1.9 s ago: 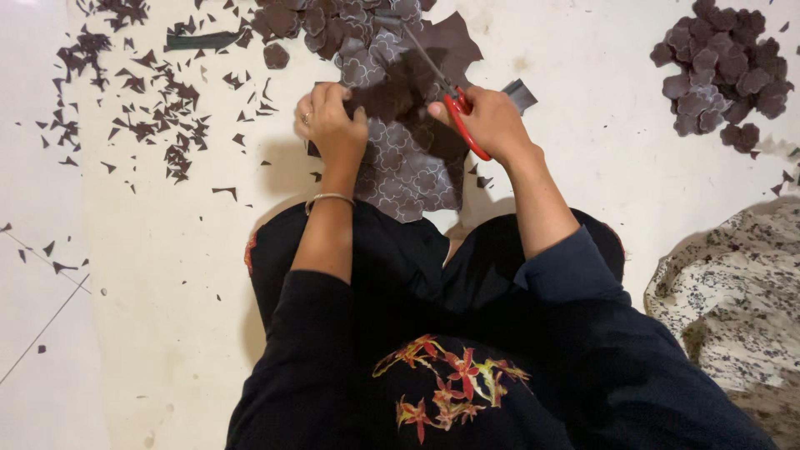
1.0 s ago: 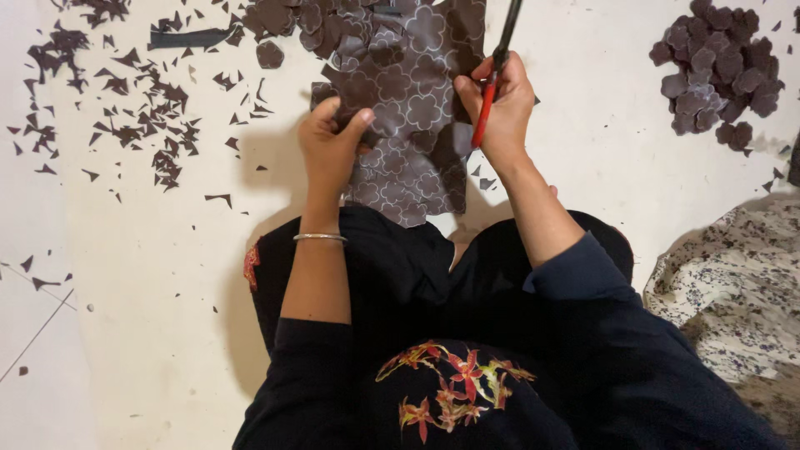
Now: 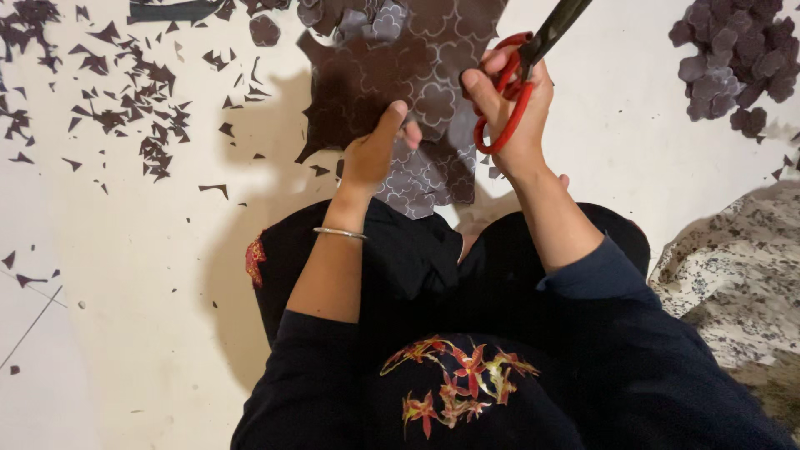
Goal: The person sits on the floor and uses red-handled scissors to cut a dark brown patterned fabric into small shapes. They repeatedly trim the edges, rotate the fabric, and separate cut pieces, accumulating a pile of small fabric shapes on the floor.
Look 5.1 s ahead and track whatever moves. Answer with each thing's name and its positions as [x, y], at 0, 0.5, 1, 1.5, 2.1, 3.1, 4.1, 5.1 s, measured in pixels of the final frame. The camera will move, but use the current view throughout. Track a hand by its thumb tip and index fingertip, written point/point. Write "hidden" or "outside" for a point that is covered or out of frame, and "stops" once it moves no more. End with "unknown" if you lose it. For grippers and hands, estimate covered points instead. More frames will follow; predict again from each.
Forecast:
red-handled scissors: [528, 56] [524, 62] [505, 66] [423, 112] [410, 118] [416, 118] [419, 117] [453, 116]
brown flower-patterned fabric sheet: [400, 69] [414, 39] [406, 59] [344, 56] [350, 59] [351, 60] [353, 61] [347, 53]
left hand: [398, 106]/[413, 139] [346, 125]/[384, 76] [391, 107]/[408, 115] [344, 78]/[356, 75] [380, 87]/[388, 86] [377, 83]/[384, 85] [375, 83]/[382, 87] [348, 79]/[349, 70]
right hand: [468, 74]/[493, 72] [460, 79]/[488, 76] [443, 100]/[468, 88] [414, 138]/[419, 136] [410, 147]/[405, 144] [435, 141]/[429, 150] [424, 139]/[437, 149] [466, 149]/[459, 144]

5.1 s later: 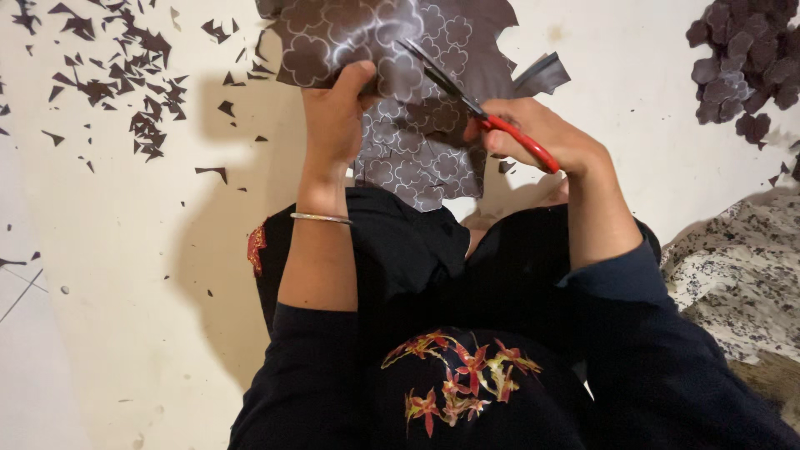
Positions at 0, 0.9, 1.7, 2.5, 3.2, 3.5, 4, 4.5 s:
red-handled scissors: [475, 110] [450, 110] [448, 109] [472, 106] [458, 108] [455, 115] [454, 114] [446, 113]
brown flower-patterned fabric sheet: [365, 35] [369, 34] [369, 34] [370, 41] [383, 34] [391, 37] [393, 41] [398, 40]
left hand: [365, 64]/[366, 54] [411, 83]/[408, 72] [406, 76]/[397, 63] [410, 83]/[402, 62] [399, 71]/[390, 49] [405, 79]/[394, 58] [402, 83]/[390, 58] [398, 70]/[393, 44]
right hand: [490, 146]/[475, 139] [469, 144]/[442, 140] [471, 137]/[456, 141] [487, 146]/[485, 134] [469, 144]/[480, 140] [472, 145]/[466, 147] [477, 142]/[479, 148] [457, 141]/[465, 145]

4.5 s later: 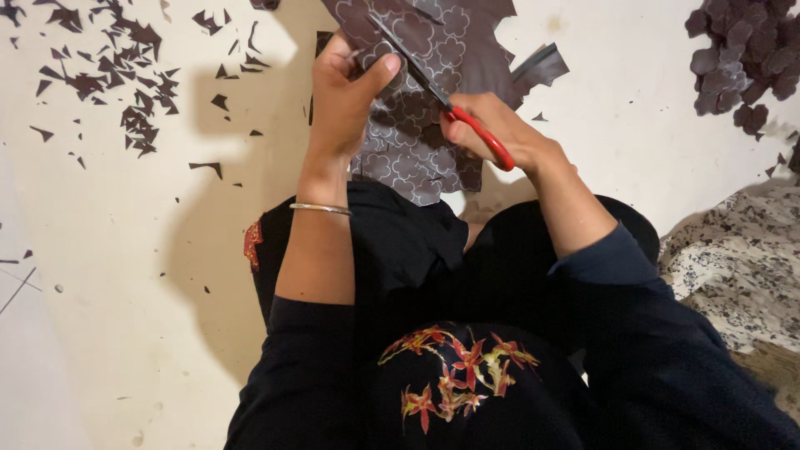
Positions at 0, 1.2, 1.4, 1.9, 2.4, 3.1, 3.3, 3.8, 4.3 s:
red-handled scissors: [444, 105] [449, 104] [453, 107] [458, 108] [438, 103] [448, 102] [444, 100] [447, 103] [485, 112]
brown flower-patterned fabric sheet: [394, 30] [398, 32] [403, 38] [406, 43] [401, 33] [404, 33] [404, 33] [404, 34] [394, 28]
left hand: [394, 62]/[388, 34] [398, 70]/[393, 42] [406, 78]/[399, 56] [399, 86]/[395, 63] [390, 55]/[349, 20] [392, 59]/[365, 32] [390, 56]/[369, 29] [384, 58]/[367, 46] [379, 54]/[377, 17]
right hand: [455, 134]/[463, 138] [465, 134]/[466, 139] [474, 132]/[470, 141] [483, 128]/[478, 143] [457, 113]/[442, 142] [475, 115]/[466, 139] [471, 114]/[456, 140] [465, 100]/[441, 145] [523, 97]/[486, 158]

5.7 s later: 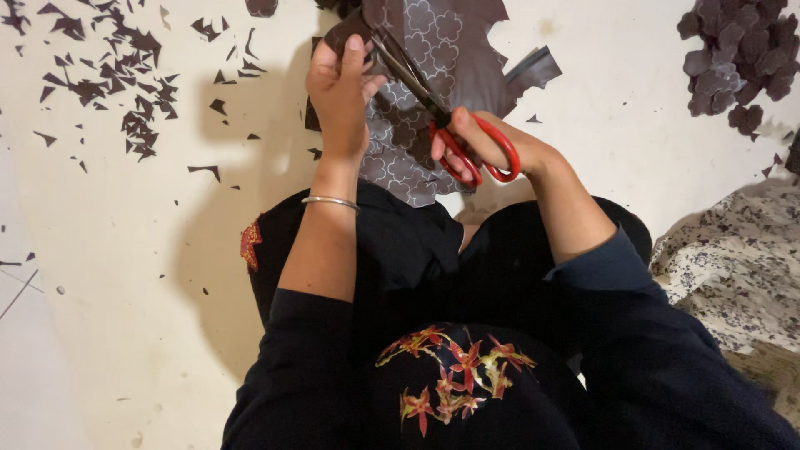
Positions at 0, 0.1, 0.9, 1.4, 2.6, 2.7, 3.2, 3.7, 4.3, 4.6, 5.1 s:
red-handled scissors: [440, 115] [437, 116] [436, 107] [440, 106] [447, 99] [448, 99] [484, 54] [453, 83] [442, 96] stops
brown flower-patterned fabric sheet: [402, 31] [404, 33] [414, 38] [419, 42] [424, 38] [424, 38] [409, 38] [326, 77] stops
small brown fabric flower cutout: hidden hidden hidden hidden hidden hidden [368, 40] [384, 49] [392, 55] stops
left hand: [353, 42]/[360, 32] [353, 42]/[358, 36] [374, 54]/[378, 42] [372, 51]/[377, 32] [392, 64]/[385, 29] [392, 63]/[383, 28] [374, 49]/[374, 48] [393, 62]/[395, 56] [405, 61]/[390, 85] [405, 63]/[393, 86] [403, 64]/[387, 86]
right hand: [462, 110]/[443, 161] [453, 114]/[442, 160] [450, 105]/[436, 149] [463, 108]/[439, 146] [475, 111]/[465, 137] [475, 111]/[466, 137] [485, 78]/[458, 84] [454, 112]/[443, 104] [448, 125]/[433, 118] [451, 123]/[439, 125] [462, 121]/[455, 134]

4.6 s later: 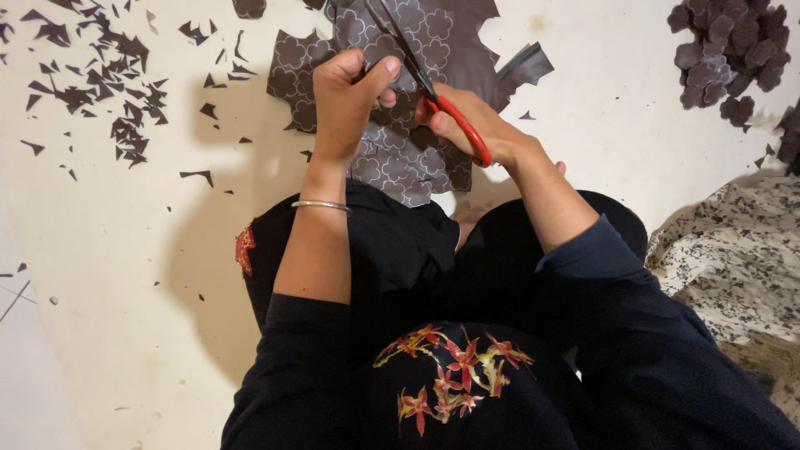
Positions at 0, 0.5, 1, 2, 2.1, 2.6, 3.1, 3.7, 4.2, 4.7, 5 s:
red-handled scissors: [431, 95] [431, 97] [431, 95] [440, 97] [446, 89] [444, 95] [440, 94] [437, 92] [441, 95] stops
small brown fabric flower cutout: [379, 54] [377, 54] [375, 50] [368, 51] [372, 52] [392, 71] stops
left hand: [392, 61]/[381, 85] [390, 63]/[374, 85] [386, 58]/[373, 78] [383, 59]/[380, 56] [382, 62]/[383, 60] [394, 73]/[396, 87] [396, 76]/[397, 92] [400, 62]/[403, 73] [400, 66]/[399, 79] [403, 70]/[400, 86] [402, 70]/[399, 87]
right hand: [438, 121]/[429, 123] [450, 118]/[445, 132] [448, 112]/[449, 130] [438, 121]/[454, 128] [441, 116]/[456, 121] [444, 121]/[447, 121] [451, 121]/[440, 125] [454, 113]/[437, 127] [465, 113]/[452, 129] [473, 111]/[439, 134] [471, 117]/[449, 133]

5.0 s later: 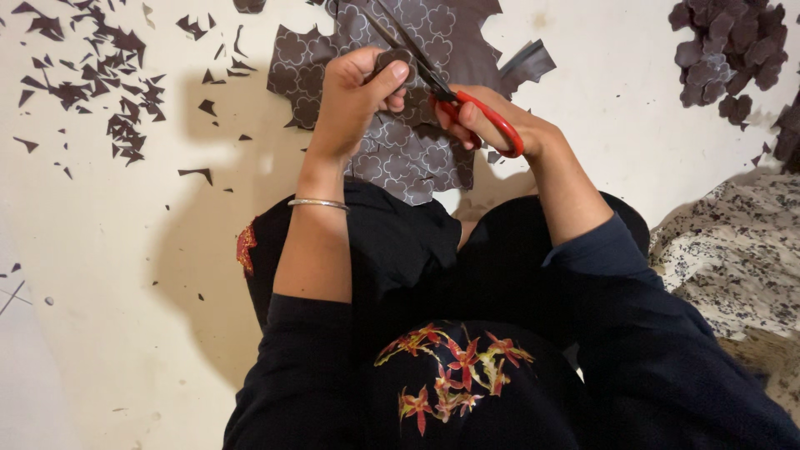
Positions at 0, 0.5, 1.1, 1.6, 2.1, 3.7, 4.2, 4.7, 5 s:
red-handled scissors: [445, 94] [445, 91] [444, 89] [449, 90] [453, 95] [466, 68] [476, 55] [477, 41] [489, 30]
brown flower-patterned fabric sheet: [308, 72] [308, 72] [308, 72] [308, 72] [308, 72] [308, 72] [370, 71] [430, 81] [429, 58]
right hand: [476, 113]/[451, 129] [479, 110]/[440, 130] [465, 113]/[445, 126] [469, 111]/[467, 125] [465, 124]/[456, 129] [451, 95]/[487, 98] [459, 77]/[489, 93] [460, 64]/[465, 78] [463, 57]/[462, 72]

